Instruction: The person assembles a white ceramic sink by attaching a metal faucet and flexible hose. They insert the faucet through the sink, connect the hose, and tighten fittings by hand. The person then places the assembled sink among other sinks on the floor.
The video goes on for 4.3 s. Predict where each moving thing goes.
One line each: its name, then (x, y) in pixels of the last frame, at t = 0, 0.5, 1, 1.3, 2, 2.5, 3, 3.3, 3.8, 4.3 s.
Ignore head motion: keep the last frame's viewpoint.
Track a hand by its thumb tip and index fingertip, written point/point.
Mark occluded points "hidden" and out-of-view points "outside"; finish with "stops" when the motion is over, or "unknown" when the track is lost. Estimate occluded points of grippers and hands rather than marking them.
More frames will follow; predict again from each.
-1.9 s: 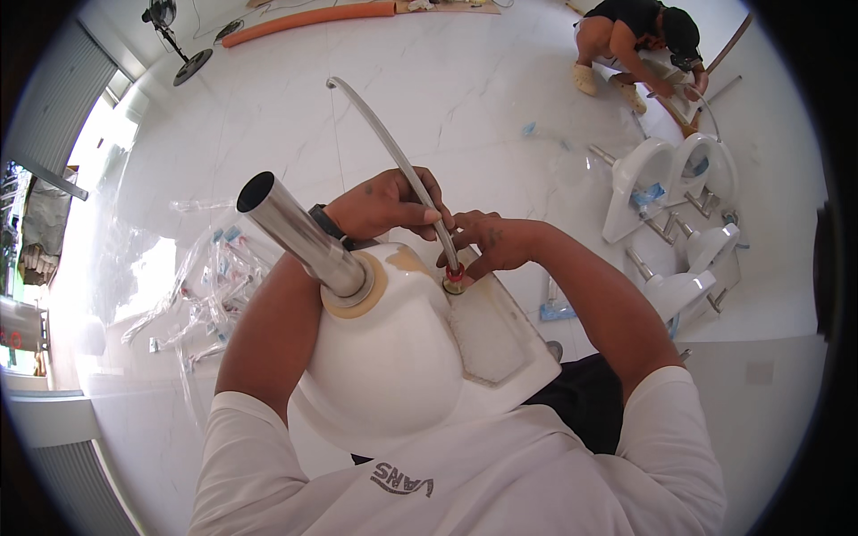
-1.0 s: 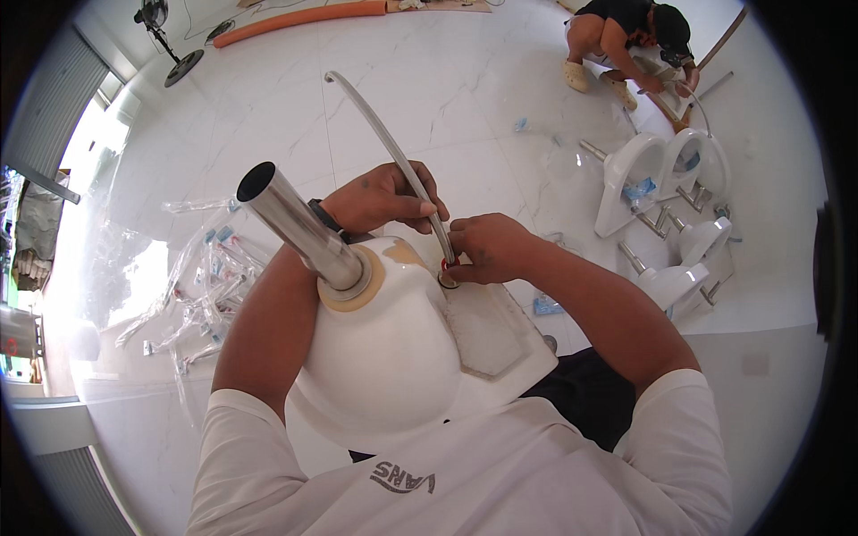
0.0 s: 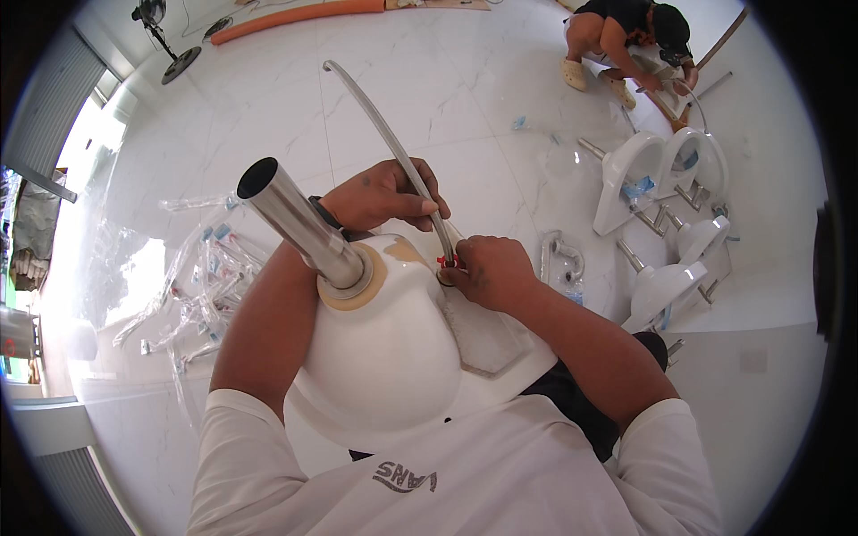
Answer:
braided flexible hose with red nut: (394, 145) (394, 147) (389, 151) (390, 157) (391, 154) (400, 144) (413, 113) (419, 114) (415, 134) (406, 141)
left hand: (433, 206)/(433, 196) (432, 205)/(431, 197) (429, 207)/(429, 198) (427, 208)/(427, 198) (431, 208)/(428, 203) (443, 208)/(424, 170) (451, 211)/(424, 153) (455, 211)/(463, 185) (448, 226)/(453, 222) (443, 221)/(448, 220)
right hand: (446, 276)/(469, 273) (439, 276)/(461, 279) (458, 270)/(437, 249) (460, 276)/(441, 260) (454, 276)/(458, 263) (448, 278)/(454, 266) (456, 278)/(448, 258) (469, 277)/(467, 260) (460, 272)/(462, 256) (449, 274)/(466, 265)

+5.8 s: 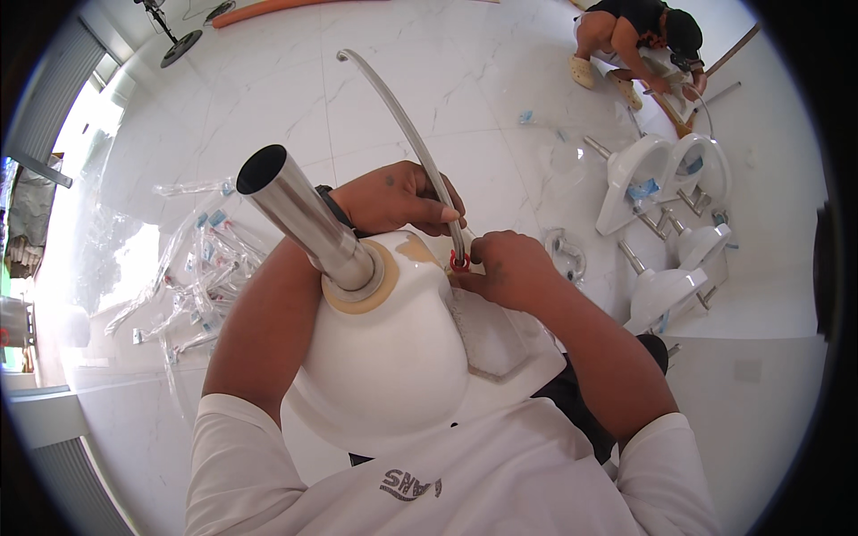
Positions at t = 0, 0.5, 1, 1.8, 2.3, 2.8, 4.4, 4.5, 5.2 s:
braided flexible hose with red nut: (416, 142) (409, 144) (402, 145) (404, 147) (426, 141) (445, 115) (446, 182) stops
right hand: (463, 280)/(481, 264) (467, 276)/(444, 257) (468, 280)/(448, 261) (460, 281)/(453, 264) (459, 281)/(461, 267) (478, 276)/(471, 252) (460, 273)/(467, 264) stops

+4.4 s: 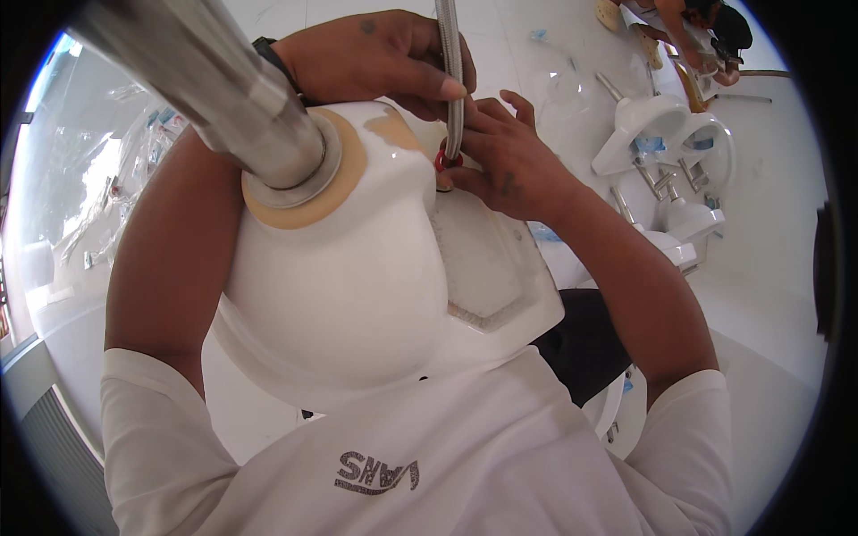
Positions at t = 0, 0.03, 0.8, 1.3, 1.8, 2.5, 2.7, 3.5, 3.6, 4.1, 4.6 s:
braided flexible hose with red nut: (450, 54) (451, 55) (452, 52) (440, 4) outside outside outside outside outside outside outside
left hand: (461, 95)/(465, 91) (461, 94)/(466, 89) (466, 81)/(470, 79) (459, 82)/(463, 81) (449, 86)/(455, 83) (444, 85)/(452, 85) (442, 78)/(452, 79) (453, 34)/(460, 42) (453, 34)/(459, 45) (450, 37)/(450, 51) (450, 39)/(450, 51)
right hand: (446, 173)/(457, 163) (445, 172)/(456, 163) (439, 169)/(453, 158) (462, 160)/(469, 127) (567, 161)/(573, 136) (433, 160)/(450, 134) (444, 143)/(452, 116) (438, 80)/(439, 91) (437, 89)/(439, 96) stops

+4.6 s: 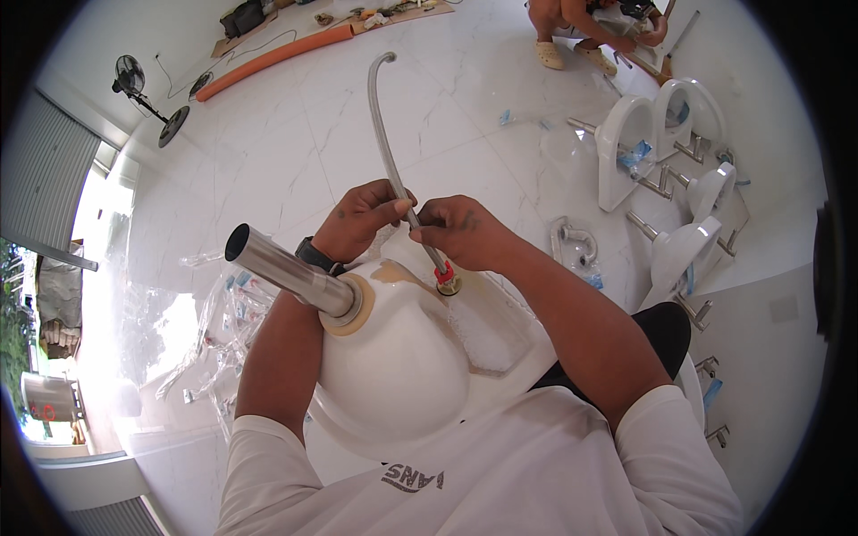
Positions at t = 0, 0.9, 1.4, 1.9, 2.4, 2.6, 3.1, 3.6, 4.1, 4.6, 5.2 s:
braided flexible hose with red nut: (387, 158) (393, 164) (402, 172) (405, 189) (412, 188) (418, 189) (413, 189) (408, 173) stops
left hand: (405, 202)/(413, 206) (415, 225)/(422, 219) (421, 229)/(427, 223) (424, 249)/(425, 250) (430, 249)/(424, 264) (432, 249)/(425, 264) (425, 253)/(428, 255) (420, 255)/(432, 235) (420, 251)/(431, 238) (421, 238)/(434, 240) (422, 231)/(436, 237)
right hand: (414, 234)/(424, 239) (436, 278)/(436, 261) (445, 289)/(451, 271) (438, 284)/(451, 275) (453, 290)/(434, 259) (453, 291)/(436, 270) (454, 288)/(437, 272) (458, 289)/(442, 280) (455, 291)/(447, 286) (452, 291)/(445, 280) (457, 285)/(440, 276)

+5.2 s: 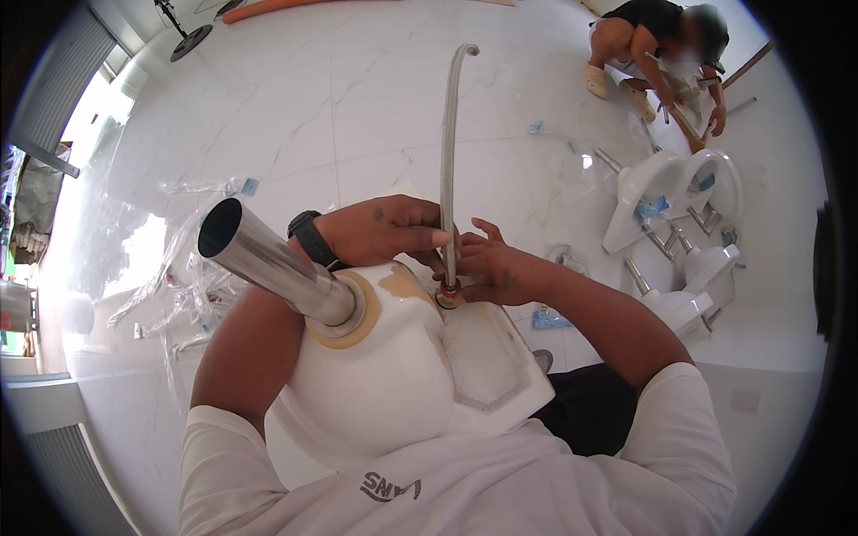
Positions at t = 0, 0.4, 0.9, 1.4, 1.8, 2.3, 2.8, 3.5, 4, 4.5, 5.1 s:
white ceramic sink with metal drain pipe: (399, 373) (399, 373) (399, 373) (404, 361) (392, 347) (399, 355) (399, 354) (393, 357) (402, 354) (412, 316) (483, 245)
braided flexible hose with red nut: (446, 163) (448, 160) (468, 173) (469, 184) (455, 175) (478, 191) (494, 218) (483, 220) (459, 233) (495, 233) (552, 191)
left hand: (446, 238)/(455, 246) (445, 239)/(454, 243) (436, 243)/(456, 203) (399, 211)/(409, 221) (255, 308)/(258, 295) (290, 371)/(270, 352) (304, 379)/(279, 371) (295, 385)/(274, 376) (293, 377)/(269, 363) (300, 329)/(283, 295) (385, 214)/(385, 177)
right hand: (458, 300)/(442, 284) (451, 303)/(437, 274) (446, 277)/(468, 210) (493, 344)/(482, 296) (499, 348)/(484, 302) (500, 351)/(489, 304) (505, 352)/(507, 304) (516, 342)/(521, 294) (504, 354)/(499, 295) (496, 336)/(505, 299) (521, 292)/(520, 272)

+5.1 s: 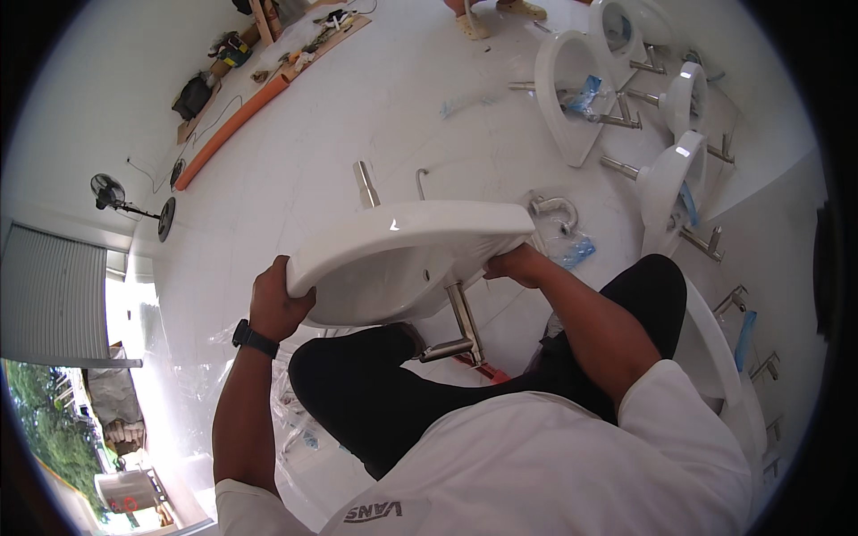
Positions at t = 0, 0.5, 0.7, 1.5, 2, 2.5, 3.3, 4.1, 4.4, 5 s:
white ceramic sink with metal drain pipe: (402, 261) (454, 248) (458, 254) (454, 268) (448, 273) (443, 263) (444, 250) (452, 250) (456, 246) (455, 260)
braided flexible hose with red nut: (420, 182) (413, 177) (404, 195) (377, 228) (369, 238) (364, 238) (350, 266) (350, 266) (350, 266) (337, 270)
chrome drain trap in plastic bag: (558, 230) (558, 230) (558, 230) (558, 230) (558, 230) (558, 230) (533, 211) (470, 228) hidden hidden
left hand: (312, 290)/(297, 267) (413, 258)/(389, 239) (436, 264)/(411, 245) (451, 259)/(421, 242) (450, 253)/(419, 240) (440, 240)/(408, 234) (431, 224)/(399, 227) (465, 233)/(430, 231) (453, 225)/(432, 234) (410, 257)/(403, 252)
right hand: (485, 268)/(478, 252) (503, 238)/(503, 230) (498, 242)/(497, 236) (481, 254)/(479, 256) (476, 266)/(479, 266) (476, 248)/(479, 246) (528, 200)/(543, 195) (437, 256)/(433, 243) (464, 223)/(438, 241) (452, 243)/(442, 248)

